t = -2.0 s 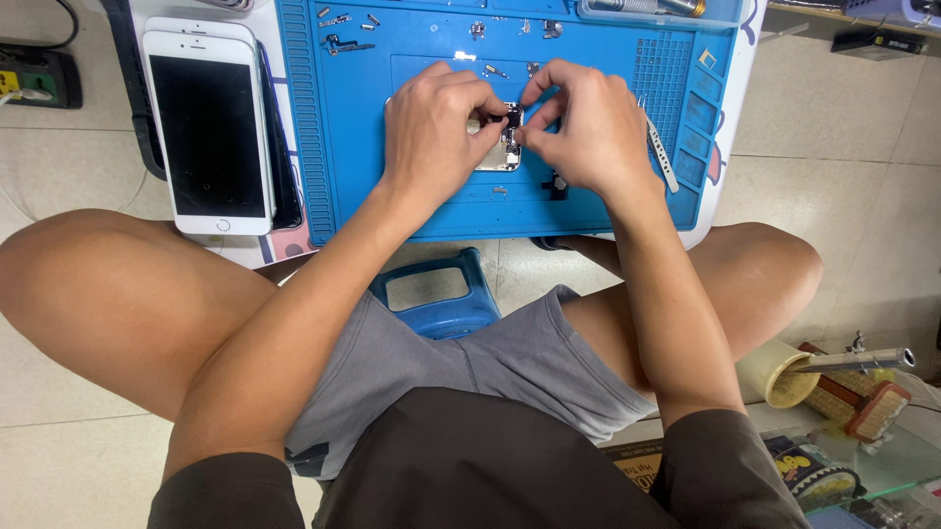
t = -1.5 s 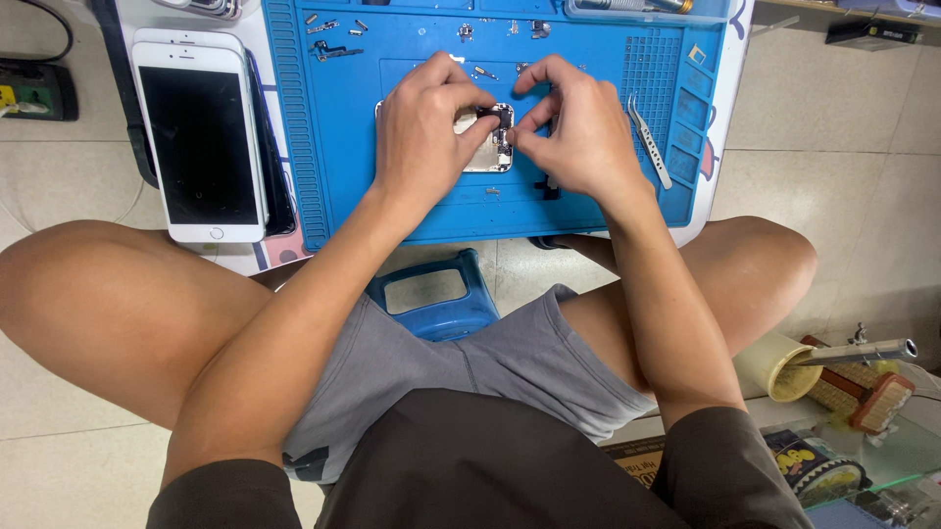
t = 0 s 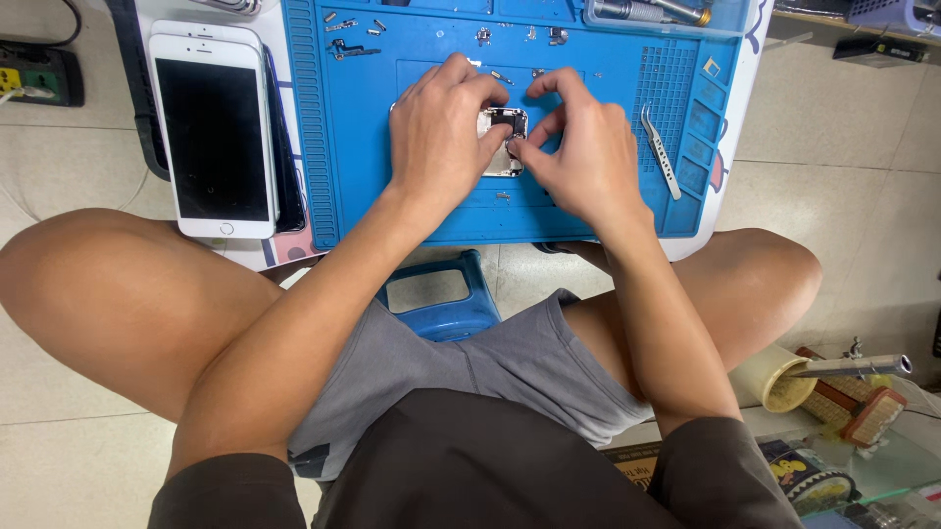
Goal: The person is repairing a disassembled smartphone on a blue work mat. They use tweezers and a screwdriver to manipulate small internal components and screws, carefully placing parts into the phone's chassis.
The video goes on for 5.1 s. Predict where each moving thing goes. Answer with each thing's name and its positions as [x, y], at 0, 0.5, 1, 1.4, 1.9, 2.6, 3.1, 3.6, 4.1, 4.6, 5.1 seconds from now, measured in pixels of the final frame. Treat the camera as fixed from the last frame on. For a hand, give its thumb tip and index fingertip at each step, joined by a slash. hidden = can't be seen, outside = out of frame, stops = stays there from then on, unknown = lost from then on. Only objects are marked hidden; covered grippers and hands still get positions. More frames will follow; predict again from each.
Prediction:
left hand: [508, 130]/[499, 101] [503, 125]/[504, 99] [504, 115]/[500, 106] [505, 116]/[494, 105] [501, 113]/[495, 106] [504, 115]/[494, 95] [517, 160]/[505, 114] [517, 151]/[511, 121] [520, 157]/[512, 120] [509, 135]/[515, 121] [514, 138]/[514, 120]
right hand: [522, 145]/[531, 100] [512, 143]/[521, 110] [521, 129]/[522, 97] [524, 119]/[525, 113] [516, 118]/[524, 121] [533, 134]/[525, 110] [533, 133]/[523, 115] [534, 133]/[525, 113] [530, 133]/[530, 116] [592, 109]/[592, 88] [597, 104]/[604, 91]

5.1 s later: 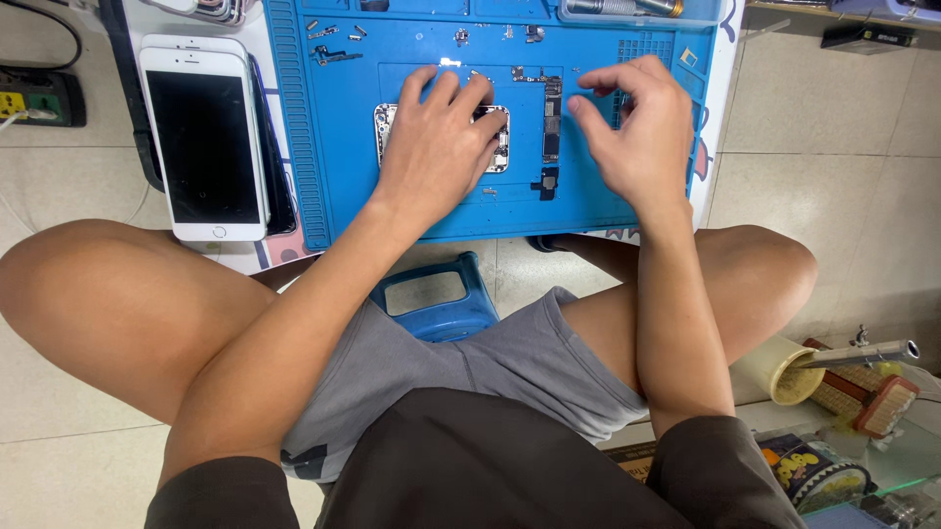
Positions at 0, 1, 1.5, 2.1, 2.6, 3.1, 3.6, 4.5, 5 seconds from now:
silver-blue precision screwdriver: hidden hidden hidden [736, 25] [670, 121] [657, 115] [655, 110] [609, 120] [604, 127]
left hand: [498, 135]/[497, 117] [505, 176]/[503, 118] [503, 174]/[501, 112] [500, 161]/[498, 118] [497, 198]/[478, 200] [493, 189]/[482, 202] [489, 187]/[484, 196] [502, 104]/[513, 111] [502, 111]/[519, 112]

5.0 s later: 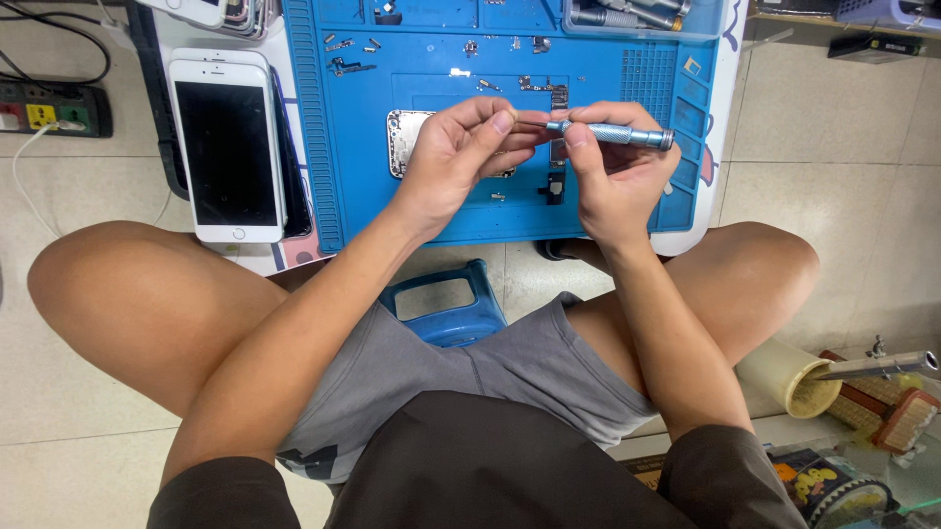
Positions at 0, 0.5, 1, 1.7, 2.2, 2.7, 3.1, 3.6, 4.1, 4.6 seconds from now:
silver-blue precision screwdriver: [606, 134] [604, 132] [602, 132] [605, 124] [561, 126] [557, 127] [553, 130] [543, 117] [542, 125] [542, 131]
left hand: [509, 120]/[524, 121] [511, 119]/[525, 117] [511, 119]/[524, 117] [501, 155]/[492, 147] [500, 169]/[498, 142] stops
right hand: [572, 125]/[575, 119] [563, 121]/[566, 119] [564, 122]/[566, 117] [574, 113]/[576, 122] [532, 125]/[539, 132] [528, 127]/[534, 132] [524, 128]/[530, 134] [518, 123]/[543, 89] [526, 106]/[523, 96] [529, 122]/[524, 108]

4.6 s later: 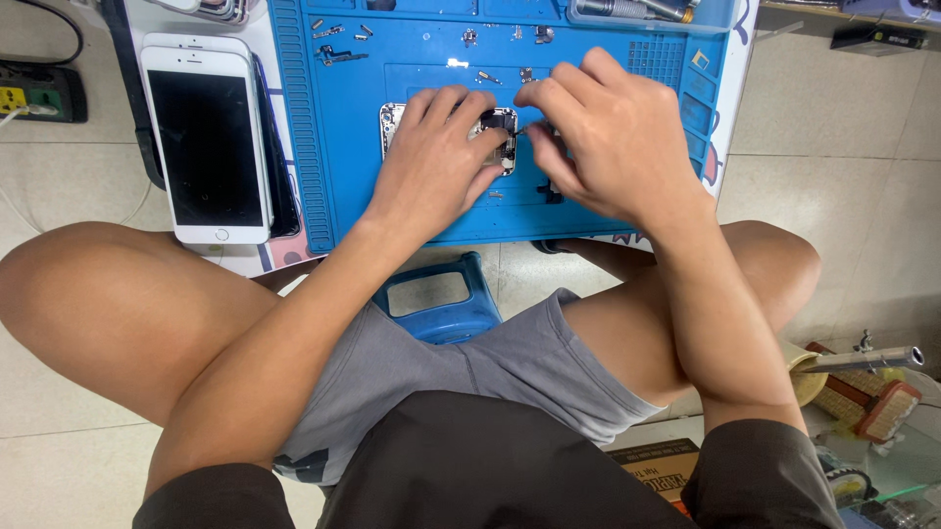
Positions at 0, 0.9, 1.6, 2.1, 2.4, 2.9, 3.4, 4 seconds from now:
left hand: [503, 166]/[500, 135] [501, 166]/[503, 130] [501, 164]/[506, 120] [503, 162]/[506, 121] [503, 160]/[506, 122] [505, 165]/[502, 122] [508, 166]/[500, 119] [508, 170]/[476, 126]

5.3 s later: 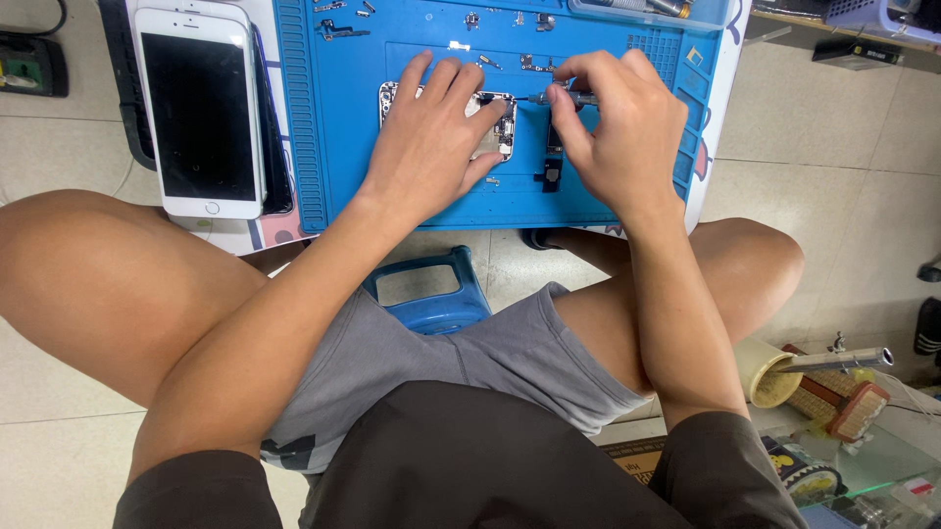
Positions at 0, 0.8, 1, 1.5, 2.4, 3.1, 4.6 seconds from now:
silver-blue precision screwdriver: [573, 97] [557, 97] [559, 98] [581, 98] [647, 81] [637, 86] [607, 123]
left hand: [503, 153]/[498, 102] [503, 154]/[504, 102] [502, 154]/[504, 101] [502, 154]/[507, 102] [485, 177]/[472, 179] [487, 182]/[468, 191] [504, 103]/[524, 105]
right hand: [560, 85]/[561, 80] [537, 75]/[546, 69] [540, 76]/[548, 66] [553, 88]/[572, 92] [618, 64]/[612, 81] [603, 72]/[599, 85] [563, 113]/[571, 106]

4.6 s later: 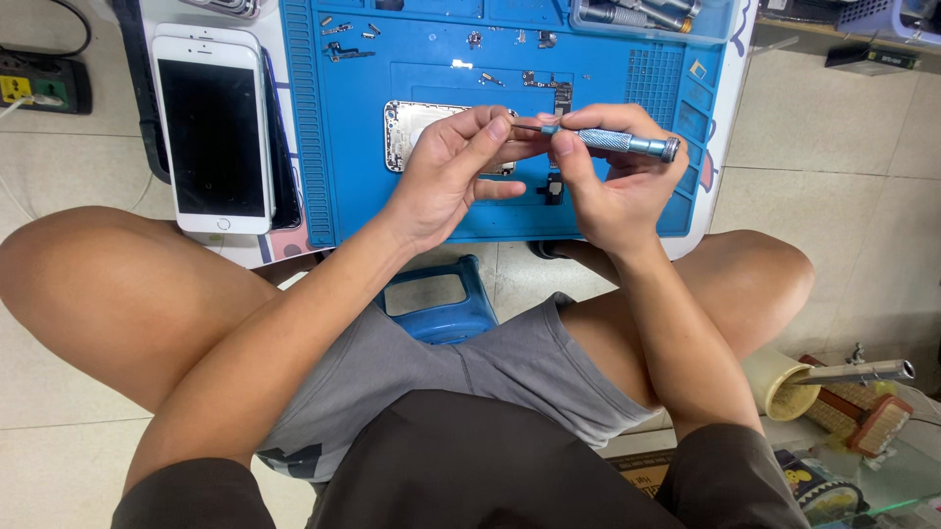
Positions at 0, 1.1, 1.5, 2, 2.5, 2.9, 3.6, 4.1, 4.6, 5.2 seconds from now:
silver-blue precision screwdriver: [606, 140] [655, 115] [624, 122] [565, 134] [557, 133] [551, 136] [545, 129] [542, 131] stops
left hand: [504, 121]/[525, 122] [509, 173]/[509, 144] [503, 168]/[498, 130] stops
right hand: [562, 130]/[570, 123] [618, 103]/[617, 105] [585, 113]/[587, 115] [530, 134]/[536, 137] [524, 134]/[530, 137] [521, 134]/[526, 139] [532, 120]/[534, 112] [534, 113]/[529, 112] [530, 117]/[527, 108] [522, 123]/[525, 114]

